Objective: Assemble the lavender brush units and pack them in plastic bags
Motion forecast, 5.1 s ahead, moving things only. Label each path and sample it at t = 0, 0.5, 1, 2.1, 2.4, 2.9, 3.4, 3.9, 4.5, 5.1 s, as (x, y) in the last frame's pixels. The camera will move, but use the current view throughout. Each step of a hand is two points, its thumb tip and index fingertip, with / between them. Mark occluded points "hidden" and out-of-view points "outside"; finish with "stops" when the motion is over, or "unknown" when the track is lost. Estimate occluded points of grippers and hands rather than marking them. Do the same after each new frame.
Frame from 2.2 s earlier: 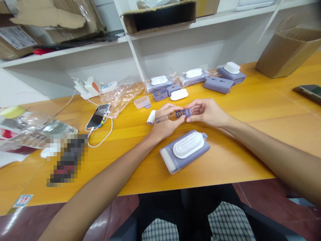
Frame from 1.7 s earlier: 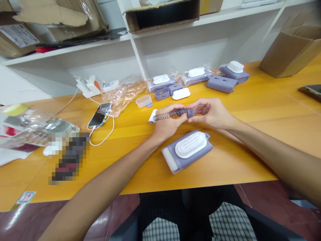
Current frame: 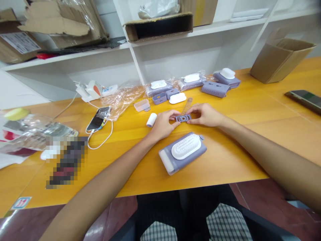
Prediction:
lavender end cap with slot: (160, 98) (160, 98) (160, 98) (160, 98) (160, 98) (166, 103) (169, 103) (166, 106) (169, 102) (169, 102)
left hand: (179, 123)/(181, 116) (172, 121)/(173, 112) (172, 119)/(172, 110) (166, 114)/(165, 105) (166, 114)/(164, 101) (163, 106)/(164, 99) (169, 110)/(167, 98) (167, 109)/(167, 103) stops
right hand: (187, 122)/(185, 116) (191, 119)/(184, 111) (189, 114)/(187, 105) (189, 114)/(187, 105) (189, 114)/(187, 105) (189, 114)/(184, 106) (180, 120)/(177, 114) (188, 117)/(181, 112) stops

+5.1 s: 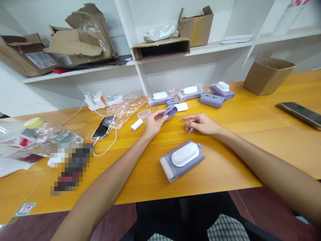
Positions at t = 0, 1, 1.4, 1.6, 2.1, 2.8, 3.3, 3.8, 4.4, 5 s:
lavender brush body with white oval pad: (183, 159) (183, 159) (183, 159) (183, 159) (183, 159) (183, 159) (187, 159) (161, 130) (157, 130) (160, 126)
metal spring with lavender plate: (184, 123) (183, 126) (186, 128) (187, 125) (186, 126) (186, 125) (189, 118) (188, 113) (186, 117) (182, 113)
lavender end cap with slot: (170, 112) (173, 111) (177, 111) (179, 111) (185, 116) (190, 109) (203, 101) (203, 104) (200, 107) (198, 109)
left hand: (169, 116)/(167, 111) (173, 120)/(169, 114) (174, 120)/(173, 119) (175, 120)/(176, 123) (180, 125)/(179, 130) (180, 125)/(180, 125) (198, 168)/(201, 140) (165, 141)/(165, 116) (158, 140)/(152, 124) (161, 137)/(153, 122)
right hand: (185, 126)/(181, 122) (183, 129)/(180, 122) (184, 128)/(184, 109) (185, 126)/(184, 106) (188, 122)/(185, 108) (192, 113)/(194, 108) (203, 97)/(212, 101) (205, 98)/(204, 102) (201, 101)/(207, 107) (201, 104)/(204, 107)

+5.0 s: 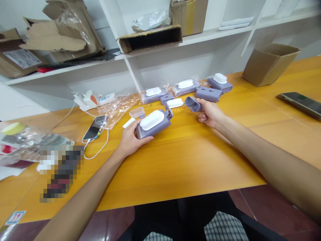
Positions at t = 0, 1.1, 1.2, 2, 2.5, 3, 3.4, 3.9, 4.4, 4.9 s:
lavender brush body with white oval pad: (153, 125) (154, 126) (154, 126) (159, 129) (160, 130) (160, 130) (161, 131) (161, 131) (162, 131) (159, 130)
metal spring with lavender plate: (176, 110) (171, 116) hidden hidden hidden hidden hidden hidden hidden hidden
lavender end cap with slot: (193, 104) (181, 112) (178, 116) (181, 120) (181, 120) (182, 121) (182, 121) (182, 121) (181, 121) (179, 124)
left hand: (154, 137)/(145, 121) (153, 137)/(145, 120) (154, 138)/(145, 121) (157, 141)/(150, 121) stops
right hand: (196, 100)/(199, 103) (182, 109)/(182, 105) (179, 114)/(179, 107) (178, 119)/(177, 111) (179, 120)/(179, 111) (176, 121)/(179, 113) (175, 121)/(180, 112) (175, 122)/(176, 116) (174, 124)/(175, 117) (179, 137)/(171, 114)

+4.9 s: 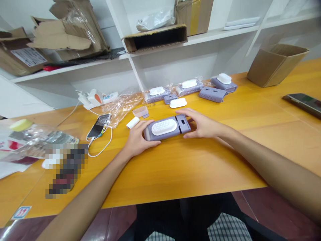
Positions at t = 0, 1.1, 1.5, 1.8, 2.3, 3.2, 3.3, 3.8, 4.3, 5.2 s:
lavender brush body with white oval pad: (163, 129) (169, 134) (180, 130) (180, 130) (180, 130) (180, 130) (180, 130) (185, 124) stops
lavender end cap with slot: (183, 124) (187, 129) (200, 127) (200, 127) (200, 127) (200, 127) (200, 127) (205, 121) (208, 118) (208, 118)
clear plastic bag: (123, 107) (123, 107) (123, 107) (123, 107) (123, 107) (123, 107) (123, 107) (124, 103) (172, 119) (178, 128)
left hand: (160, 141)/(155, 121) (159, 138)/(161, 125) (155, 133)/(156, 125) (157, 136)/(157, 125) (157, 136)/(157, 125) (150, 127)/(151, 117) (140, 122)/(139, 112) (107, 118)/(107, 112) (147, 126)/(144, 119) (143, 124)/(142, 121)
right hand: (183, 137)/(175, 114) (189, 140)/(178, 124) (199, 127)/(190, 113) (204, 125)/(199, 115) (203, 127)/(199, 116) (206, 122)/(205, 105) (200, 130)/(200, 108) (200, 129)/(198, 115) (208, 126)/(213, 96) (217, 119)/(217, 117)

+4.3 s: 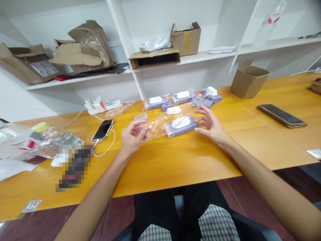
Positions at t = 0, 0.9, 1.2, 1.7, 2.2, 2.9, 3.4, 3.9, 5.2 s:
clear plastic bag: (168, 124) (173, 131) (176, 130) (172, 133) (172, 126) (172, 124) (173, 121) (169, 132) (157, 155)
left hand: (148, 128)/(146, 123) (145, 127)/(144, 125) (146, 129)/(145, 127) (148, 129)/(145, 129) (137, 119)/(139, 122) (144, 133)/(144, 127) (144, 130)/(142, 129) (137, 124)/(130, 127) (175, 158)/(177, 132)
right hand: (196, 128)/(200, 105) (202, 123)/(203, 122) (202, 123)/(203, 122) (201, 125)/(203, 124) (204, 121)/(205, 121) (205, 119)/(207, 119) (206, 118)/(208, 118) (208, 131)/(212, 133) (184, 131)/(181, 117)

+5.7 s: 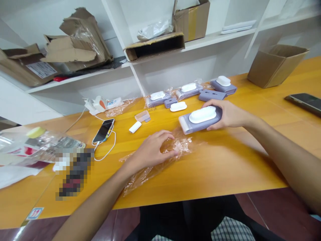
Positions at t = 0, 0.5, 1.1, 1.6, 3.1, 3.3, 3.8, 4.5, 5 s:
lavender brush body with white oval pad: (200, 119) (199, 126) (192, 134) (188, 137) (165, 151) (163, 153) (163, 157) (166, 165) (173, 154)
lavender end cap with slot: (218, 114) (216, 119) (209, 126) (208, 130) (180, 146) (179, 148) (181, 154) (186, 156) (181, 135)
clear plastic bag: (156, 161) (156, 161) (153, 164) (154, 164) (153, 165) (153, 165) (152, 165) (162, 171) (170, 163)
left hand: (178, 154)/(176, 141) (178, 148)/(175, 132) (173, 143)/(173, 143) (176, 142)/(176, 139) (178, 152)/(179, 136) (175, 148)/(175, 134) (160, 169)/(173, 144) (174, 142)/(174, 135) (171, 132)/(164, 128)
right hand: (206, 129)/(202, 110) (209, 135)/(201, 118) (201, 142)/(191, 125) (198, 144)/(187, 128) (187, 145)/(184, 139) (186, 138)/(184, 129) (181, 147)/(176, 128) (185, 126)/(183, 123) (188, 122)/(189, 116)

